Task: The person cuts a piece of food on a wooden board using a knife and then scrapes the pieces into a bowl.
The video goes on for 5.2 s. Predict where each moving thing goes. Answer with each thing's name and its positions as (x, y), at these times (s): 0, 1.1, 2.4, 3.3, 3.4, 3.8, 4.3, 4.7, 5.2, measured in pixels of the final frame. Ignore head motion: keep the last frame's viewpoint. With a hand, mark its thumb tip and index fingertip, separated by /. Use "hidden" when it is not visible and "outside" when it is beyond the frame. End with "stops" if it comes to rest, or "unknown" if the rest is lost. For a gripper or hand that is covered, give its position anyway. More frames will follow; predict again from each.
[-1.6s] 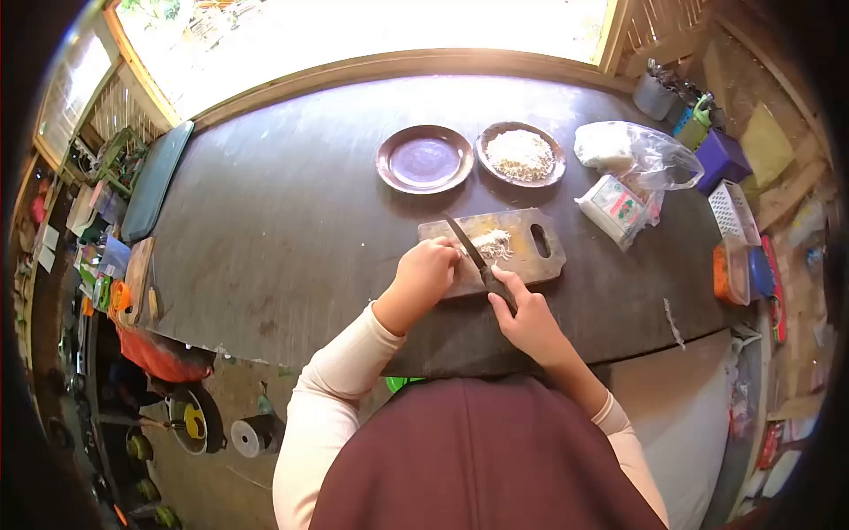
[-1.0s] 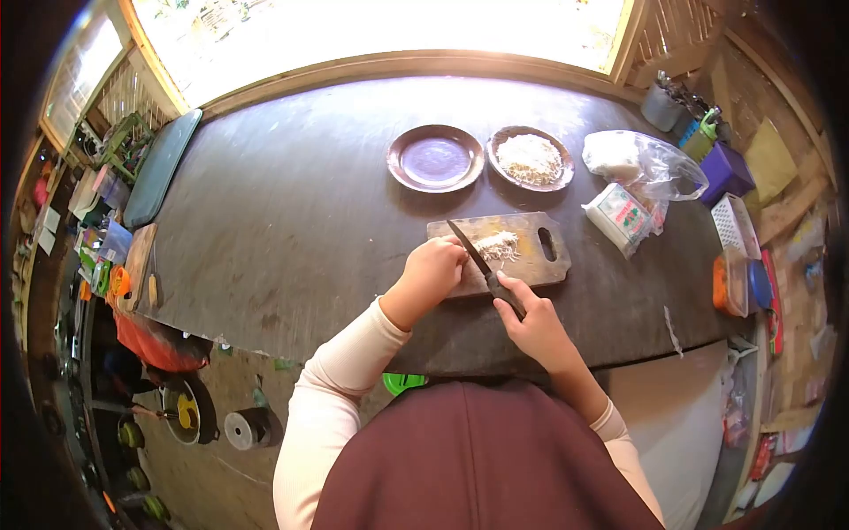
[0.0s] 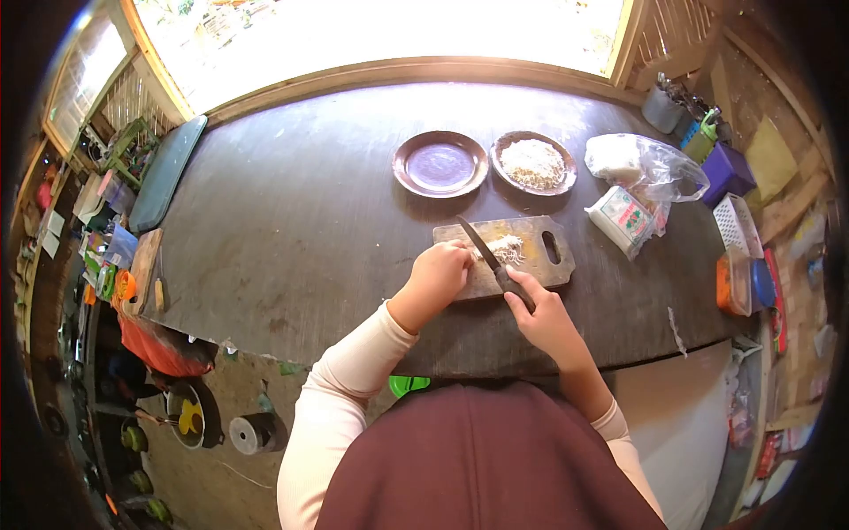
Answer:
left hand: (467, 264)/(467, 264) (463, 267)/(467, 266) (463, 267)/(465, 265) (473, 262)/(465, 263) (475, 262)/(469, 259) (484, 263)/(479, 258) (479, 260)/(478, 252) stops
right hand: (508, 294)/(512, 267) (501, 300)/(501, 273) (500, 310)/(500, 281) (515, 298)/(516, 269) (522, 296)/(522, 269) (531, 295)/(525, 260) (532, 296)/(515, 258) (522, 298)/(510, 259) (524, 299)/(512, 261)

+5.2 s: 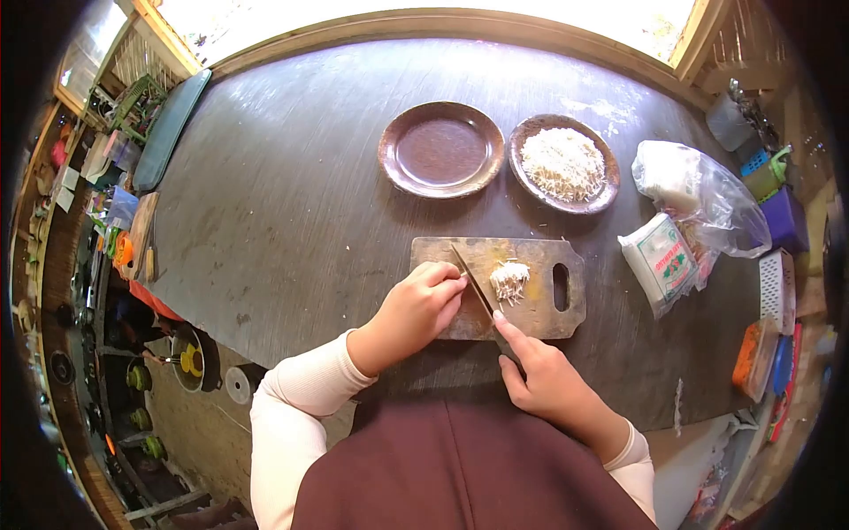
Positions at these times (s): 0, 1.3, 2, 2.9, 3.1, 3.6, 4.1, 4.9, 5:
right hand: (504, 361)/(500, 310) (502, 339)/(491, 308) (507, 350)/(499, 317) stops

